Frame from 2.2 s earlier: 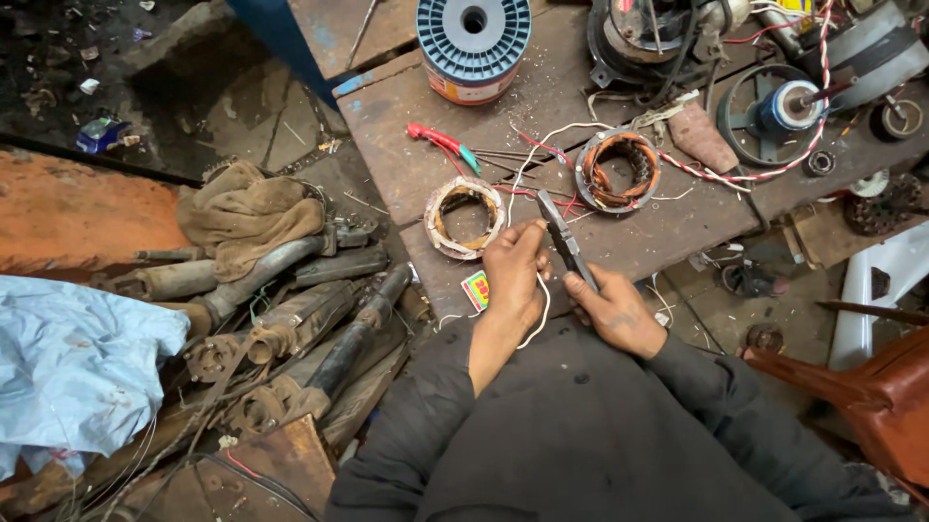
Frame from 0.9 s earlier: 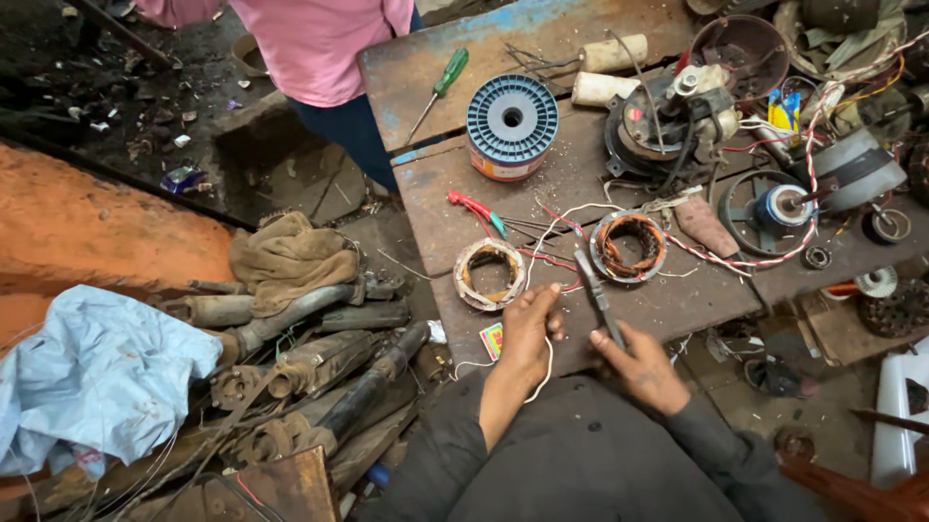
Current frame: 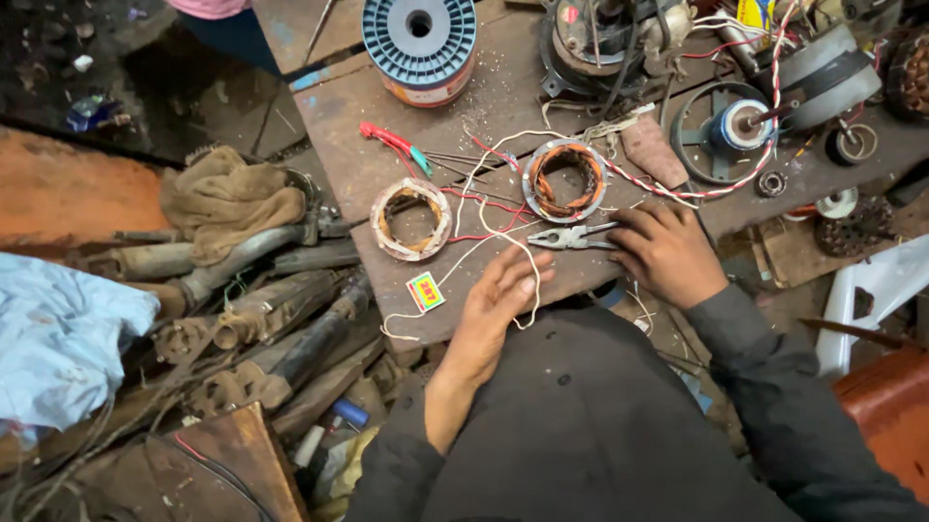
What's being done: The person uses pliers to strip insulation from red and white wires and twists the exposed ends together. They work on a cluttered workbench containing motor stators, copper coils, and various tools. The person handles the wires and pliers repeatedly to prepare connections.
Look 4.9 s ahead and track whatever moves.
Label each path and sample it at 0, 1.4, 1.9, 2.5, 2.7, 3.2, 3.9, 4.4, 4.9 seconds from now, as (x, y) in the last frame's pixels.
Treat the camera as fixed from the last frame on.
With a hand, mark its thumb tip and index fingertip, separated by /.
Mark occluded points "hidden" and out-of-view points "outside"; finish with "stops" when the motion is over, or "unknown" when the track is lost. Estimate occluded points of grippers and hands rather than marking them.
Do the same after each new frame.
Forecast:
metal pliers: (578, 236) (576, 240) (610, 245) (560, 266) (538, 270) (539, 277) (618, 183) (528, 271) (520, 264)
short white insulated wire: (530, 258) (548, 149) stops
short red insulated wire: (508, 207) (521, 274) (470, 350) (467, 247) (484, 241) (525, 262) (531, 250) (306, 443) (380, 351)
left hand: (530, 285)/(524, 243) (503, 314)/(486, 312) (433, 352)/(455, 355) (466, 270)/(464, 247) (476, 275)/(474, 245) (489, 285)/(486, 281) (478, 326)/(494, 310) (346, 452)/(320, 434) (364, 372)/(349, 360)
right hand: (614, 256)/(610, 234) (607, 258)/(622, 239) (646, 278)/(651, 268) (550, 303)/(548, 259) (547, 304)/(551, 265) (546, 306)/(555, 267) (589, 249)/(598, 215) (570, 297)/(549, 272) (567, 288)/(544, 257)

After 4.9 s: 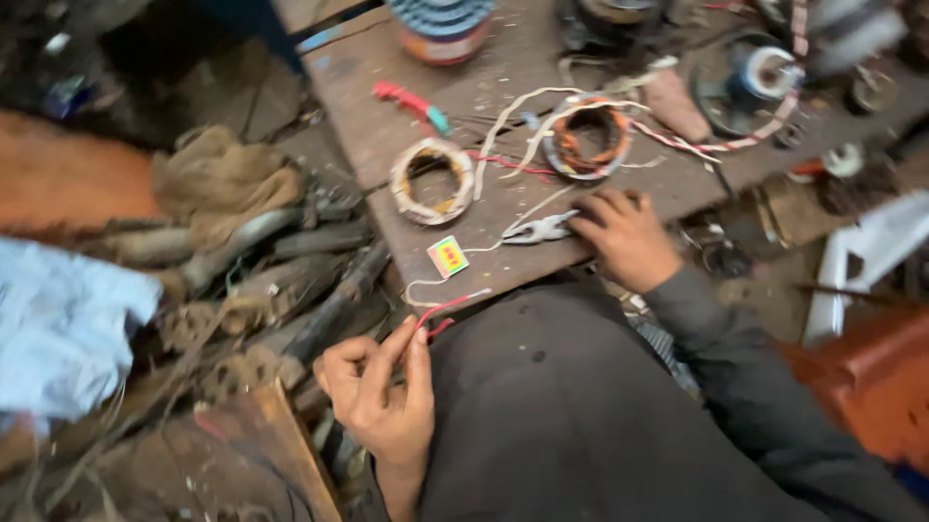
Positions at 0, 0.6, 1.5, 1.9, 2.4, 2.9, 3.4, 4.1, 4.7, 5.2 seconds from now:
metal pliers: (549, 228) (575, 221) stops
short red insulated wire: (427, 316) (554, 290) (599, 263) (581, 331) (530, 319) (471, 331) (439, 326) hidden hidden (484, 316)
left hand: (415, 337)/(402, 324) (528, 295)/(529, 287) (592, 326)/(600, 304) (574, 319)/(538, 339) (527, 331)/(528, 311) (478, 322)/(454, 324) (438, 325)/(439, 319) (438, 338)/(438, 319) (482, 323)/(462, 335) (485, 335)/(478, 325)
right hand: (597, 250)/(573, 220) (596, 307)/(604, 290) (631, 332)/(628, 314) (627, 350)/(621, 327) (548, 345)/(541, 325) (488, 351)/(475, 336) (447, 345)/(439, 331) (430, 339)/(456, 331) (478, 334)/(508, 325) (518, 289)/(543, 284)

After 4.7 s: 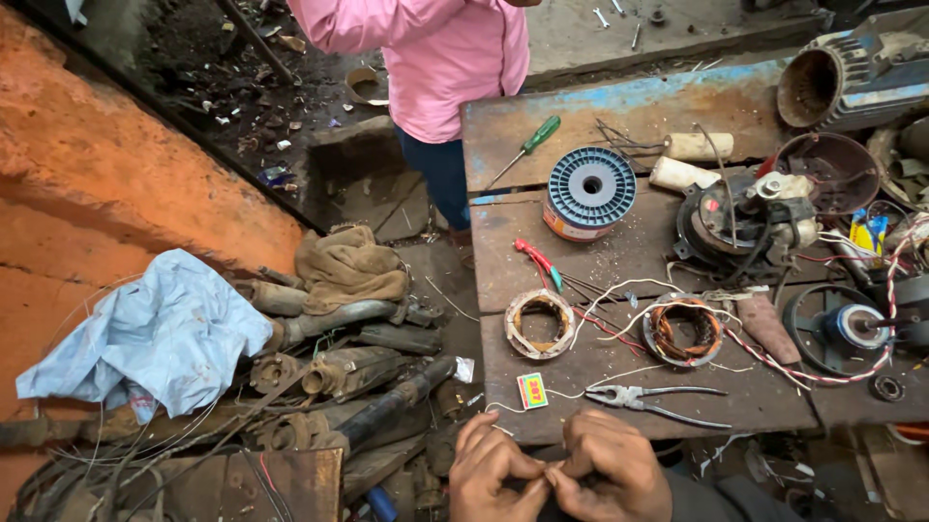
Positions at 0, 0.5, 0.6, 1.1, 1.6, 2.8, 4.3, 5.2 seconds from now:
short red insulated wire: hidden (554, 461) (543, 468) (510, 444) hidden (493, 425) (580, 380) (542, 380)
long thin white wire: (563, 394) (563, 394) (563, 394) (563, 394) (563, 394) (609, 391) (571, 406) (574, 408)
left hand: (547, 469)/(528, 472) (550, 479)/(547, 467) (534, 478)/(532, 465) (508, 451)/(505, 439) (509, 391)/(516, 386) (581, 405)/(580, 395) (577, 383)/(575, 372) (567, 376)/(568, 365)
right hand: (550, 472)/(580, 474) (586, 450)/(609, 454) (606, 423)/(620, 434) (537, 376)/(540, 361) (540, 485)/(527, 460) (662, 370)/(652, 375) (594, 373)/(593, 361) (588, 371)/(587, 362)

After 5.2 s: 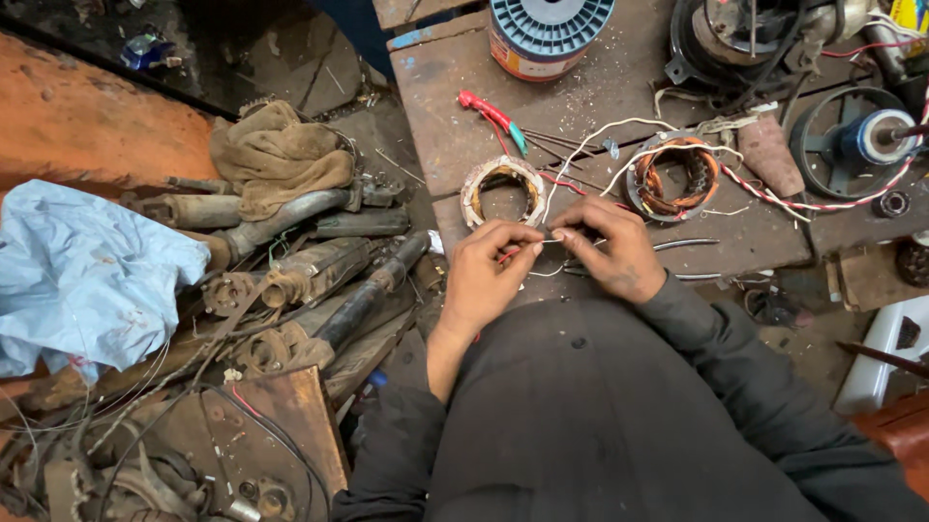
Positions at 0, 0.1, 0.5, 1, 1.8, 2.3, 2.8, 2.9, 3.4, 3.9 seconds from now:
left hand: (536, 246)/(536, 233) (532, 241)/(530, 230) (527, 230)/(528, 217) (531, 234)/(532, 221) (536, 240)/(535, 229) stops
right hand: (561, 235)/(559, 223) (560, 234)/(559, 224) (554, 239)/(551, 228) (552, 238)/(555, 226) (554, 218)/(553, 205) (555, 219)/(558, 208) (555, 256)/(550, 245) (560, 232)/(556, 223) (551, 247)/(550, 235) (555, 222)/(553, 211)

